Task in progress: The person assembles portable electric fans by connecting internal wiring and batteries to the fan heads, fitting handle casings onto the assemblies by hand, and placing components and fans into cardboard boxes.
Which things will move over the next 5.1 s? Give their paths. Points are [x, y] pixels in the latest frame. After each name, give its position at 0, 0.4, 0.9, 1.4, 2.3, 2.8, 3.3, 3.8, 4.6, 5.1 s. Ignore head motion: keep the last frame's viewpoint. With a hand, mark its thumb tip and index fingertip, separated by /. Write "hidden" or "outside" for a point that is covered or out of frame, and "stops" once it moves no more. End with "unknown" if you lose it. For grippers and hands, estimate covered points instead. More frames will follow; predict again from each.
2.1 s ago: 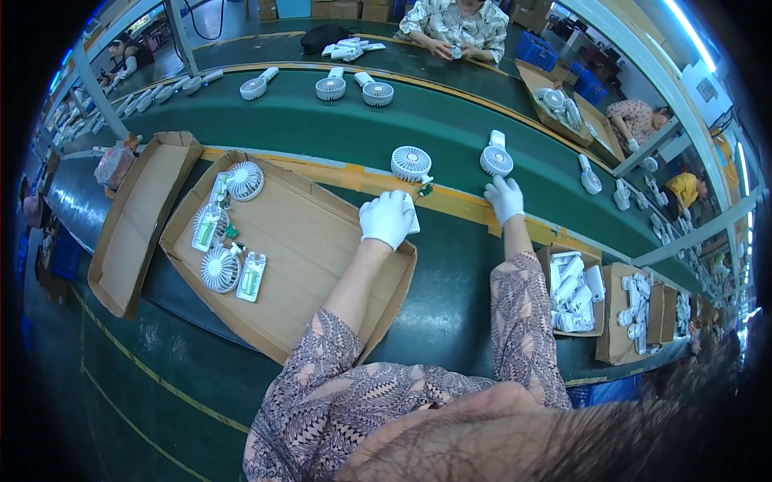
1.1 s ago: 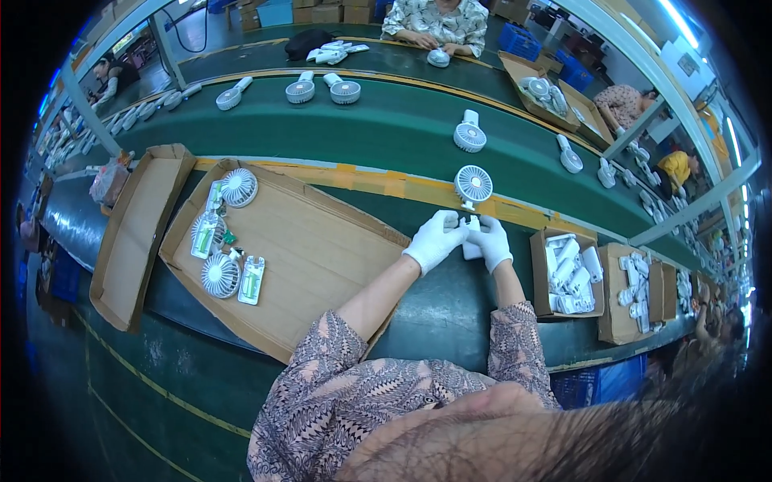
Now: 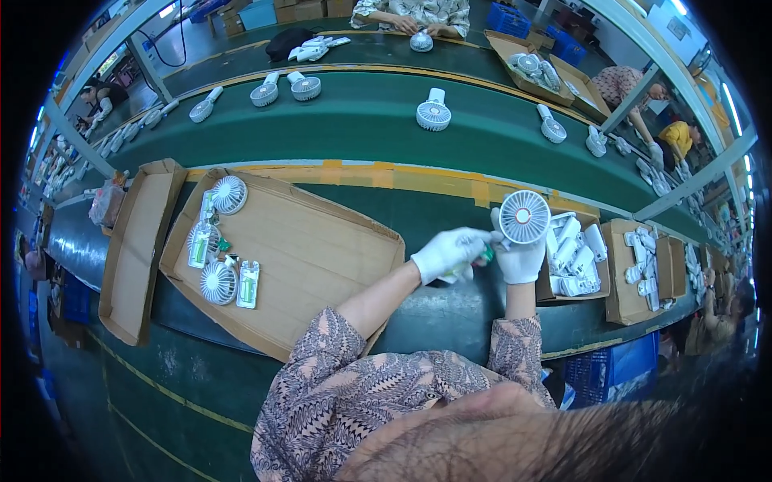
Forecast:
white fan with wired battery handle: [516, 224] [500, 223] [483, 220] [470, 212] [471, 217] [416, 200] [304, 147] [324, 142] stops
white fan with wired battery handle: [224, 196] [224, 196] [224, 196] [224, 196] [224, 196] [224, 196] [224, 196] [228, 192] [452, 175] [549, 212]
left hand: [484, 244]/[488, 240] [480, 256]/[483, 250] [476, 243]/[479, 246] [468, 236]/[466, 240] [463, 232]/[460, 243] [426, 196]/[442, 197] [381, 147]/[377, 142] [249, 193]/[223, 178] [451, 185]/[427, 142] [490, 253]/[504, 257]
right hand: [546, 218]/[520, 197] [516, 230]/[507, 204] [497, 225]/[489, 208] [466, 248]/[480, 224] [473, 259]/[471, 235] [465, 244]/[463, 231] [451, 246]/[449, 236] [448, 251]/[447, 239] [467, 234]/[483, 191] [571, 221]/[537, 191]

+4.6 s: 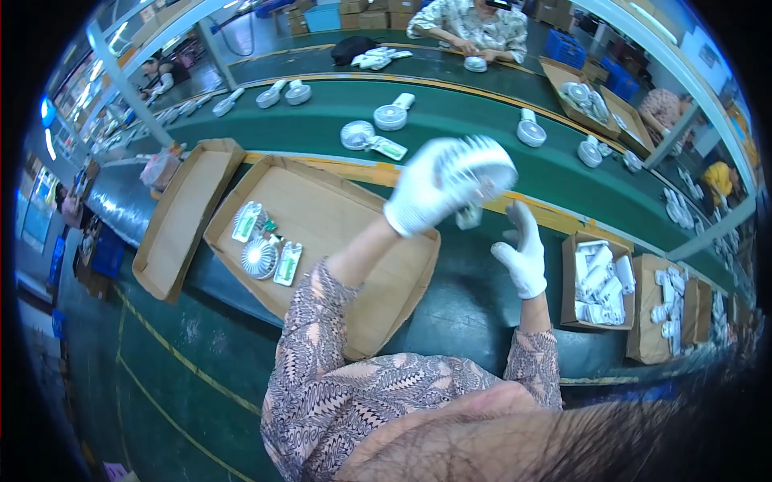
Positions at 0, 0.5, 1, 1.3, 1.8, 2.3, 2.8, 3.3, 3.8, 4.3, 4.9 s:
white fan with wired battery handle: [476, 172] [570, 228] [562, 219] [526, 219] [529, 217] [485, 247] [510, 218] [475, 203] [481, 209] [478, 211] [474, 219]
left hand: [481, 190]/[464, 152] [515, 264]/[529, 271] [494, 240]/[500, 239] [508, 257]/[514, 252] [493, 237]/[492, 227] [486, 241]/[490, 228] [501, 248]/[504, 245] [473, 209]/[486, 223] [482, 217]/[491, 230] [479, 226]/[490, 230] [474, 217]/[488, 226]
right hand: [496, 244]/[515, 206] [593, 238]/[564, 208] [565, 233]/[563, 203] [527, 232]/[526, 210] [520, 227]/[544, 207] [489, 271]/[497, 214] [519, 228]/[519, 202] [503, 232]/[507, 206] [493, 245]/[482, 230] [496, 239]/[496, 229] [493, 238]/[491, 224]

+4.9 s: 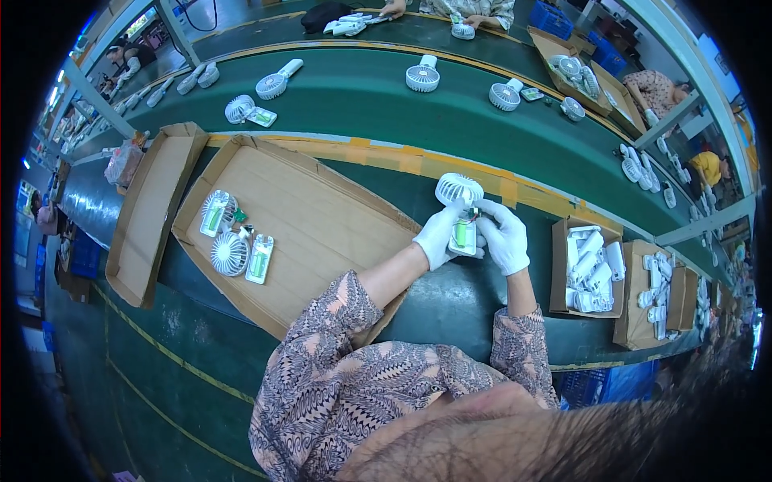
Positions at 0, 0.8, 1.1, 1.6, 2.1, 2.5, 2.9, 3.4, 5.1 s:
white fan with wired battery handle: [461, 201] [470, 205] [492, 214] [482, 222] [475, 220] [467, 220] [466, 219] [451, 217] [470, 209]
white plastic handle cover: hidden hidden hidden hidden [599, 250] [598, 276] [527, 263] [503, 273] [474, 245]
left hand: [461, 199]/[477, 208] [460, 195]/[475, 211] [475, 209]/[481, 225] [467, 216]/[478, 225] [472, 218]/[480, 226] [472, 214]/[481, 221] [475, 215]/[483, 221] [479, 219]/[483, 219] [500, 235]/[493, 222]
right hand: [482, 222]/[479, 206] [476, 228]/[468, 218] [480, 230]/[477, 216] [587, 254]/[599, 248] [579, 266]/[591, 254] [594, 261]/[600, 249] [539, 250]/[545, 234] [515, 282]/[523, 260] [495, 245]/[486, 236]

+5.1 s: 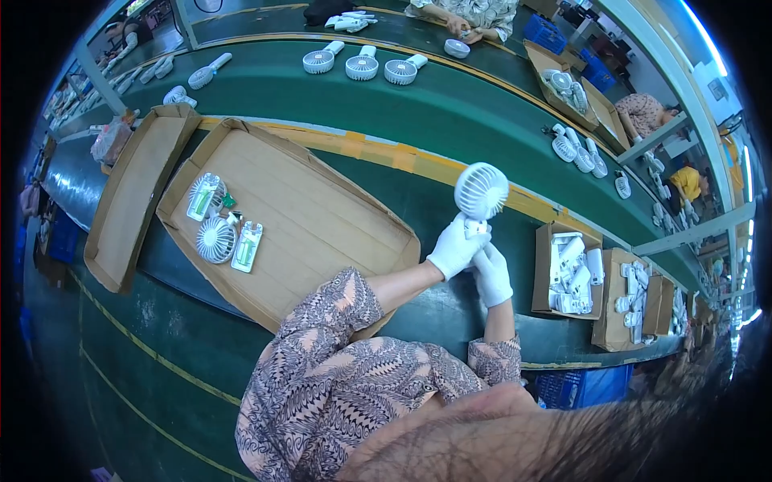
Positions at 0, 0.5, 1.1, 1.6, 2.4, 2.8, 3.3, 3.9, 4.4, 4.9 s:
white fan with wired battery handle: [479, 204] [489, 235] [502, 106] stops
white fan with wired battery handle: [221, 241] [221, 241] [221, 239] [216, 234] [565, 220] [558, 211] [522, 212] [470, 188] [487, 202] [481, 198]
white plastic handle cover: [479, 239] [481, 210] [488, 88] stops
left hand: [489, 236]/[482, 223] [472, 218]/[479, 200] [270, 247]/[260, 225] [264, 174]/[255, 159] [488, 233]/[498, 232] [476, 218]/[482, 221] [496, 242]/[495, 238] [467, 198]/[478, 214] [473, 212]/[477, 223] [476, 215]/[482, 218]
right hand: [482, 245]/[474, 237] [511, 234]/[494, 235] [484, 154]/[489, 147] [471, 184]/[469, 176] [571, 230]/[543, 201] [558, 233]/[549, 201] [526, 235]/[516, 201] [496, 228]/[493, 205] [486, 235]/[489, 212] [489, 238]/[488, 227]

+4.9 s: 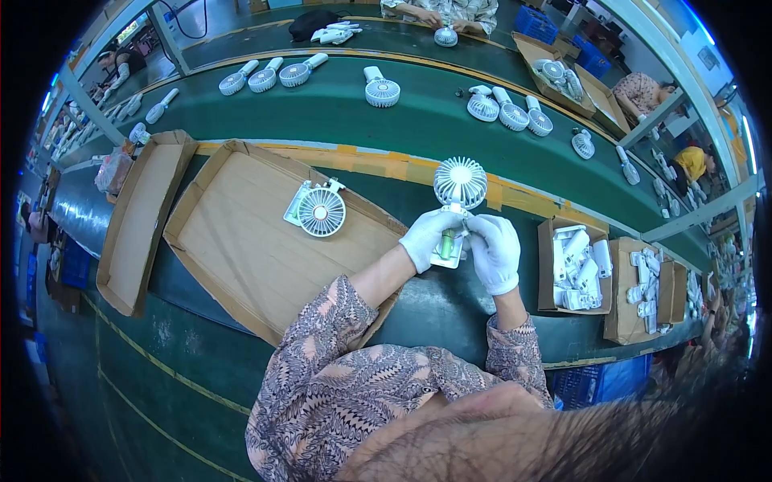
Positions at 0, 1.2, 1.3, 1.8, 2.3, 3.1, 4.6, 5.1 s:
white fan with wired battery handle: [457, 195] [462, 208] [464, 211] [459, 225] [466, 223] [465, 217] [489, 215] [514, 218]
white plastic handle cover: hidden hidden hidden hidden [578, 242] [523, 276] [498, 251] [508, 253]
left hand: [460, 214]/[467, 216] [455, 203]/[470, 226] [456, 206]/[472, 230] [462, 229]/[473, 238] [468, 227]/[479, 236] [474, 224]/[480, 228] [502, 236]/[500, 231] [520, 249]/[514, 235]
right hand: [473, 236]/[469, 225] [468, 236]/[460, 225] [469, 238]/[464, 230] [547, 241]/[548, 231] [574, 250]/[582, 235] [529, 286]/[536, 264] [500, 265]/[506, 252] [515, 265]/[499, 250]

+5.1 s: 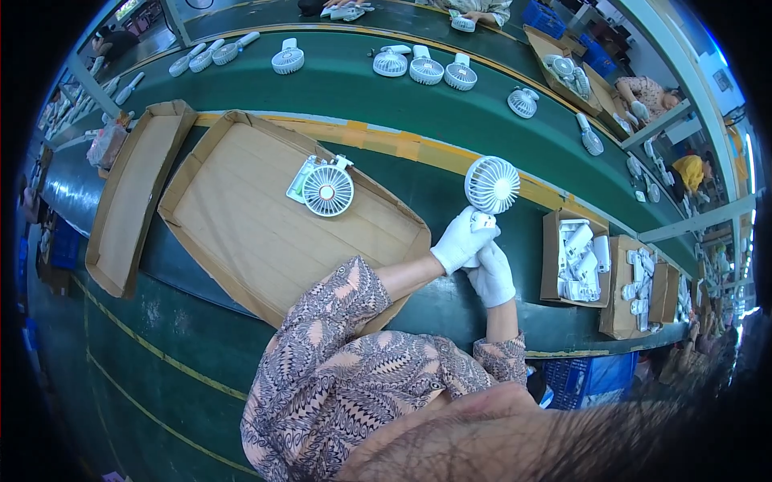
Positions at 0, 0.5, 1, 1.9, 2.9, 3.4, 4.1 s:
white fan with wired battery handle: [489, 196] [489, 199] [508, 210] [513, 221] [513, 253] [511, 145] [526, 100]
white fan with wired battery handle: [324, 189] [324, 189] [324, 189] [324, 189] [324, 189] [324, 189] [341, 188]
white plastic handle cover: [480, 233] [479, 235] [495, 255] [491, 260] [494, 228] [503, 124] [519, 82]
left hand: [494, 229]/[489, 216] [495, 235]/[490, 219] [501, 226]/[507, 225] [499, 227]/[494, 240] [483, 227]/[498, 202] [446, 163]/[440, 133] [535, 268]/[543, 249]
right hand: [486, 245]/[472, 230] [483, 249]/[470, 235] [504, 257]/[479, 244] [482, 266]/[463, 249] [512, 263]/[518, 246] [518, 144]/[512, 143] [361, 232]/[327, 206]

